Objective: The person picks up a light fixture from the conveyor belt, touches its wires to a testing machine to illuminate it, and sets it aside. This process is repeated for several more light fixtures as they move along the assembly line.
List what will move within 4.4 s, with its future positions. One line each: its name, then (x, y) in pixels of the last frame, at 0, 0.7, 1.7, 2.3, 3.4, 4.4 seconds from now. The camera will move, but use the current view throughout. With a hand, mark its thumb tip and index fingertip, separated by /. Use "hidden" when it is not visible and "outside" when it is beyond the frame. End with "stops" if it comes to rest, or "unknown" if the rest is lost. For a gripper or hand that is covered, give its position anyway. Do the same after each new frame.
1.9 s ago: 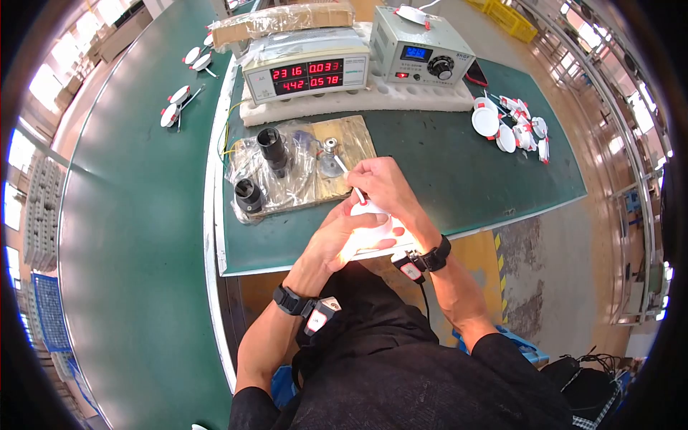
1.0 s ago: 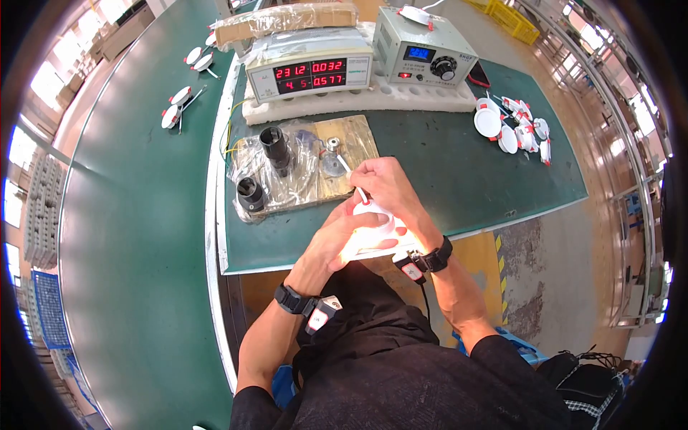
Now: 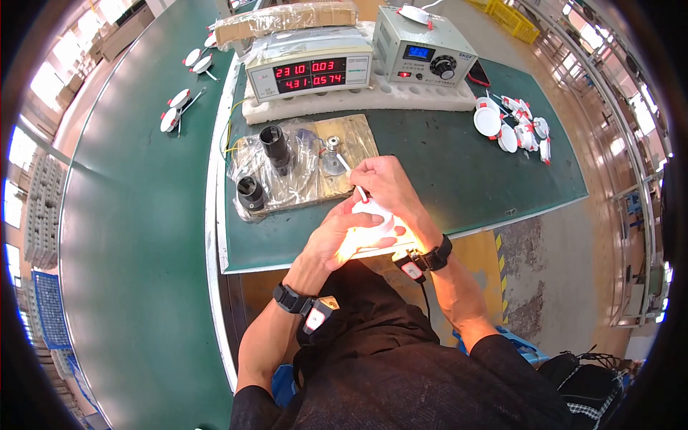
white round downlight with red clips: (372, 219) (373, 218) (375, 221) (374, 220) outside outside
white round downlight with red clips: (170, 120) (170, 120) (170, 120) (170, 120) (170, 120) (376, 288)
left hand: (377, 219)/(382, 196) (381, 216)/(384, 197) (368, 203)/(385, 201) (370, 210)/(384, 202) (155, 184)/(138, 172) (346, 293)/(360, 289)
right hand: (353, 177)/(355, 187) (353, 177)/(354, 186) (353, 178)/(353, 185) (354, 179)/(354, 188) (551, 219)/(540, 226) (367, 240)/(349, 237)

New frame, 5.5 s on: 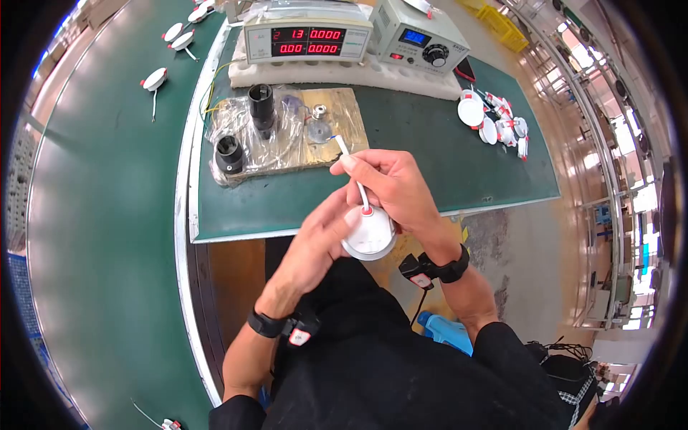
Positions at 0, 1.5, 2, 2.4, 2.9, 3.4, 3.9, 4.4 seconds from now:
white round downlight with red clips: (369, 233) (561, 216) (523, 125) (520, 157) (436, 160) (377, 191) (363, 198) (359, 197)
left hand: (356, 208)/(364, 182) (263, 317)/(265, 318) (255, 284)/(258, 287) (266, 334)/(265, 329) (247, 261)/(249, 253) (340, 165)/(345, 161) (371, 184)/(371, 161) (369, 179)/(375, 163)
right hand: (351, 162)/(337, 173) (584, 256)/(576, 251) (591, 178)/(580, 173) (577, 178)/(566, 178) (446, 84)/(430, 86) (355, 114)/(342, 128) (340, 130)/(341, 147) (339, 135)/(339, 148)

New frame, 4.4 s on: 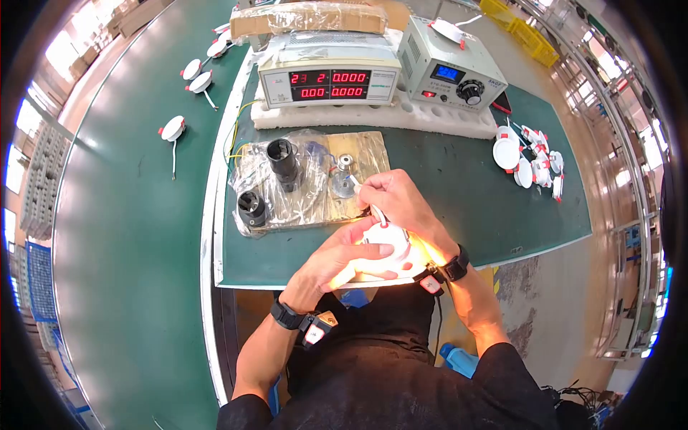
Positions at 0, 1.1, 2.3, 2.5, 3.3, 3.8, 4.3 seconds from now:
white round downlight with red clips: (386, 246) (391, 246) (391, 245) (390, 245) (231, 321) hidden hidden
white round downlight with red clips: (173, 129) (173, 129) (173, 129) (173, 129) (173, 129) (173, 129) (160, 189)
left hand: (390, 250)/(399, 227) (398, 247)/(404, 224) (396, 248)/(405, 224) (395, 248)/(403, 224) (229, 313)/(234, 309) (165, 227)/(154, 224) (140, 230)/(142, 229)

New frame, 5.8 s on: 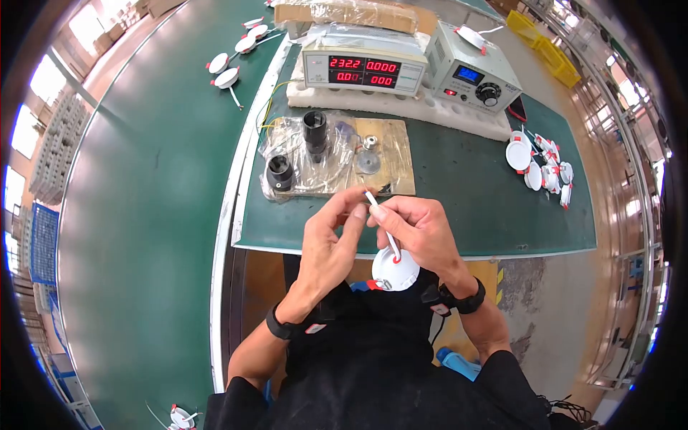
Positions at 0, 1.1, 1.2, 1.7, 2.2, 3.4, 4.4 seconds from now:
white round downlight with red clips: (394, 269) (395, 219) (397, 221) (394, 224) (394, 225) (393, 230) (161, 407)
left hand: (360, 209)/(366, 186) (407, 220)/(412, 198) (407, 220)/(412, 200) (409, 221)/(412, 201) (412, 218)/(415, 203) (398, 205)/(405, 204) (224, 127)/(231, 117)
right hand: (378, 211)/(372, 223) (380, 163)/(382, 181) (382, 164)/(383, 181) (383, 168)/(385, 181) (382, 166)/(384, 181) (382, 164)/(383, 180) (419, 201)/(415, 214)

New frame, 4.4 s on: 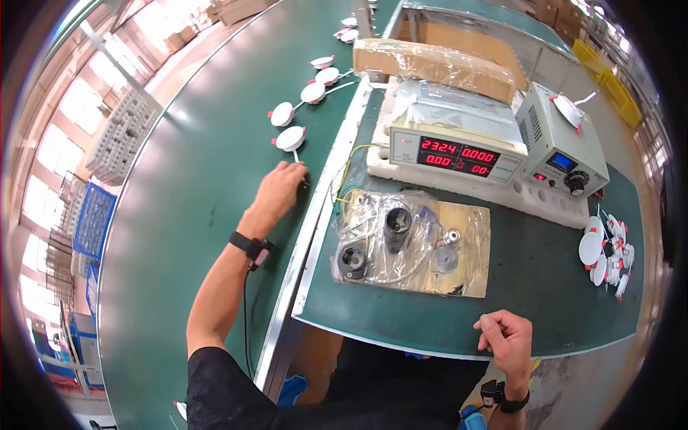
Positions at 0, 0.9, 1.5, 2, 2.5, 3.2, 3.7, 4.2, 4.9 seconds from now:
white round downlight with red clips: (289, 139) (436, 413) (445, 407) (447, 377) (453, 349) (464, 336) stops
left hand: (295, 185)/(304, 175) (437, 398)/(442, 394) (431, 346)/(439, 347) (449, 343)/(459, 325) (462, 348)/(468, 318) (470, 341)/(481, 316) (473, 342)/(483, 319) (474, 334)/(482, 319) (471, 336)/(480, 319)
right hand: (486, 318)/(479, 327) (432, 406)/(433, 397) (441, 378)/(438, 376) (462, 325)/(452, 328) (457, 274)/(453, 290) (458, 271)/(458, 284) stops

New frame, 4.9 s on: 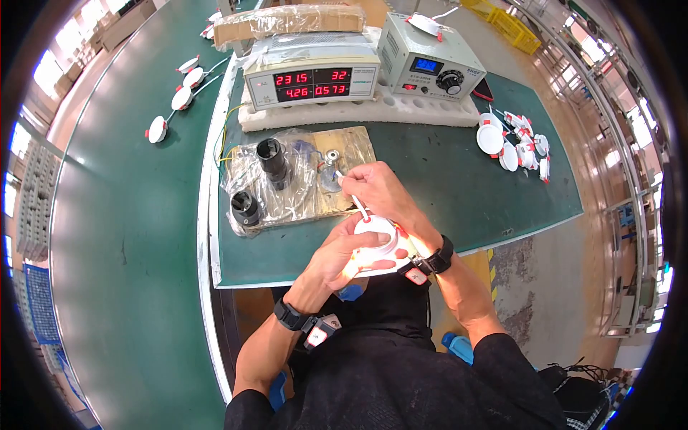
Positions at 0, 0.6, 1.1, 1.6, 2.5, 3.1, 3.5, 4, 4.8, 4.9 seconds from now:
white round downlight with red clips: (375, 238) (362, 256) outside stops
white round downlight with red clips: (157, 130) (157, 130) (157, 130) (154, 129) (408, 288) (374, 304) (380, 291) (377, 281) (372, 288) (369, 277)
left hand: (383, 235)/(388, 220) (352, 232)/(368, 229) (156, 376)/(147, 377) (169, 142)/(153, 124) (338, 259)/(342, 242) (321, 232)/(324, 215) (345, 236)/(351, 224) (355, 250)/(333, 208) (334, 221)/(335, 204) (342, 230)/(343, 207)
right hand: (346, 184)/(353, 197) (347, 187)/(351, 198) (398, 185)/(395, 201) (431, 209)/(429, 224) (389, 233)/(372, 246) (346, 251)/(342, 272) (356, 234)/(354, 256) (373, 204)/(353, 225) (351, 216)/(341, 238) (356, 205)/(340, 221)

